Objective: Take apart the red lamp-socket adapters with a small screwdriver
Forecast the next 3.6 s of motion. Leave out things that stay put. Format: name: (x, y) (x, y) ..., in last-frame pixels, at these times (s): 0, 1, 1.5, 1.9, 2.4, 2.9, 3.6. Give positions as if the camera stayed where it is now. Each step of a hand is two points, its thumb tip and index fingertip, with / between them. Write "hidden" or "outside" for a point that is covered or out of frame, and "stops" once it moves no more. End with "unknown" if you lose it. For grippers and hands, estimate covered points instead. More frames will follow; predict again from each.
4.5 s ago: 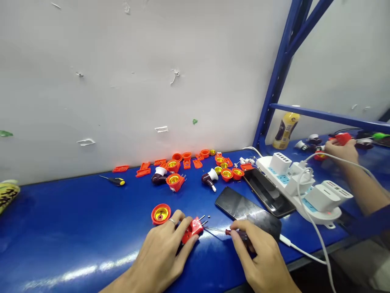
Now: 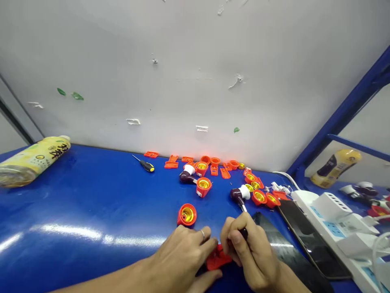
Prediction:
red-handled screwdriver: (240, 235) (235, 245) (247, 231) (252, 231) (231, 248) (262, 240) (247, 249)
red adapter body: (217, 259) (222, 280) (217, 264) (215, 262) (215, 262) (215, 262) (216, 267)
red adapter cover plate: (218, 254) (223, 273) (216, 250) (210, 246) (208, 233) (209, 228) (205, 226)
metal plug pin with white base: hidden hidden hidden (226, 251) (226, 251) (226, 251) (227, 266)
left hand: (212, 272)/(212, 259) (214, 273)/(220, 280) (210, 246)/(212, 251) (209, 247)/(196, 264) (197, 233)/(204, 230) (190, 241)/(208, 224) (204, 267)/(212, 265)
right hand: (232, 235)/(232, 246) (233, 240)/(234, 253) (264, 217)/(256, 231) (248, 234)/(247, 236) (222, 237)/(213, 236) (249, 235)/(238, 229) (248, 241)/(244, 275)

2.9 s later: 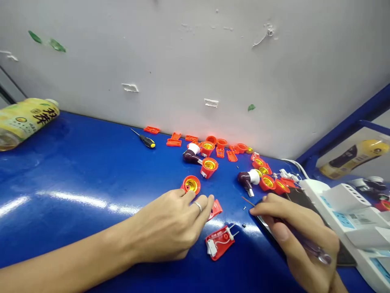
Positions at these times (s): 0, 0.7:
red-handled screwdriver: (283, 230) (265, 238)
metal plug pin with white base: (231, 232) (233, 249)
left hand: (193, 221)/(212, 206) (208, 247)/(217, 247)
right hand: (265, 222)/(253, 215) (269, 230)/(258, 264)

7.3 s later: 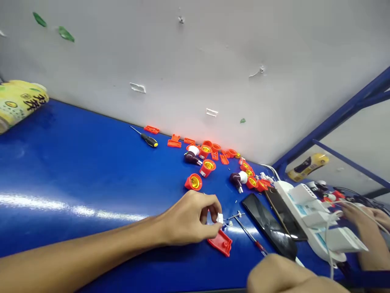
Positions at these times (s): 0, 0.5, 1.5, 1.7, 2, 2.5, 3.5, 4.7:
white rocker switch with wire: (219, 218) (222, 222) (229, 246) (227, 247) (224, 241) (223, 240) hidden (229, 243)
left hand: (217, 228)/(218, 223) (221, 232)/(224, 225) (209, 248)/(212, 239) (211, 245)/(214, 241) (214, 248)/(214, 240) (222, 247)/(223, 232) (244, 267)/(221, 237) (246, 271)/(222, 237)

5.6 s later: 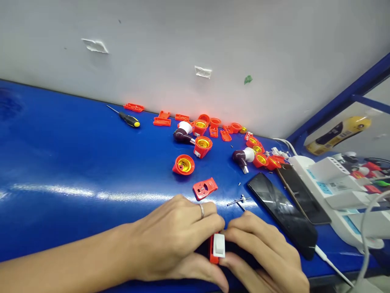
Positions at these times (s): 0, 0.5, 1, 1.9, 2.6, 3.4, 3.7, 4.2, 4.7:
red adapter body: (214, 248) (230, 253) (230, 265) (220, 242) (218, 243) (218, 243) (214, 244) stops
white rocker switch with wire: (219, 245) (219, 265) hidden hidden hidden hidden hidden hidden hidden
metal plug pin with white base: (242, 199) (242, 199) (242, 199) (242, 199) (242, 199) (241, 199) (246, 221) (223, 234) (223, 234)
left hand: outside/(215, 239) (234, 262)/(219, 252) outside/(223, 259) (218, 246)/(213, 244) (218, 251)/(209, 247) (219, 264)/(212, 242) (209, 259)/(208, 242) (207, 247)/(201, 248) unknown
right hand: (225, 256)/(225, 241) (221, 254)/(226, 220) (216, 256)/(221, 217) (243, 249)/(234, 250) (238, 249)/(227, 254) (249, 199)/(244, 198) (254, 221)/(249, 222) (236, 236)/(225, 239) (237, 236)/(227, 238)

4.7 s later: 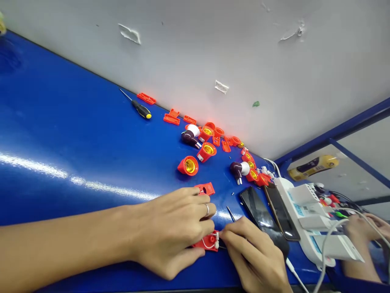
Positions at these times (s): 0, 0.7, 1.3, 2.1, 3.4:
right hand: (231, 239)/(222, 239) (231, 240)/(219, 240) (236, 239)/(222, 240) (247, 235)/(235, 224) (266, 232)/(262, 225)

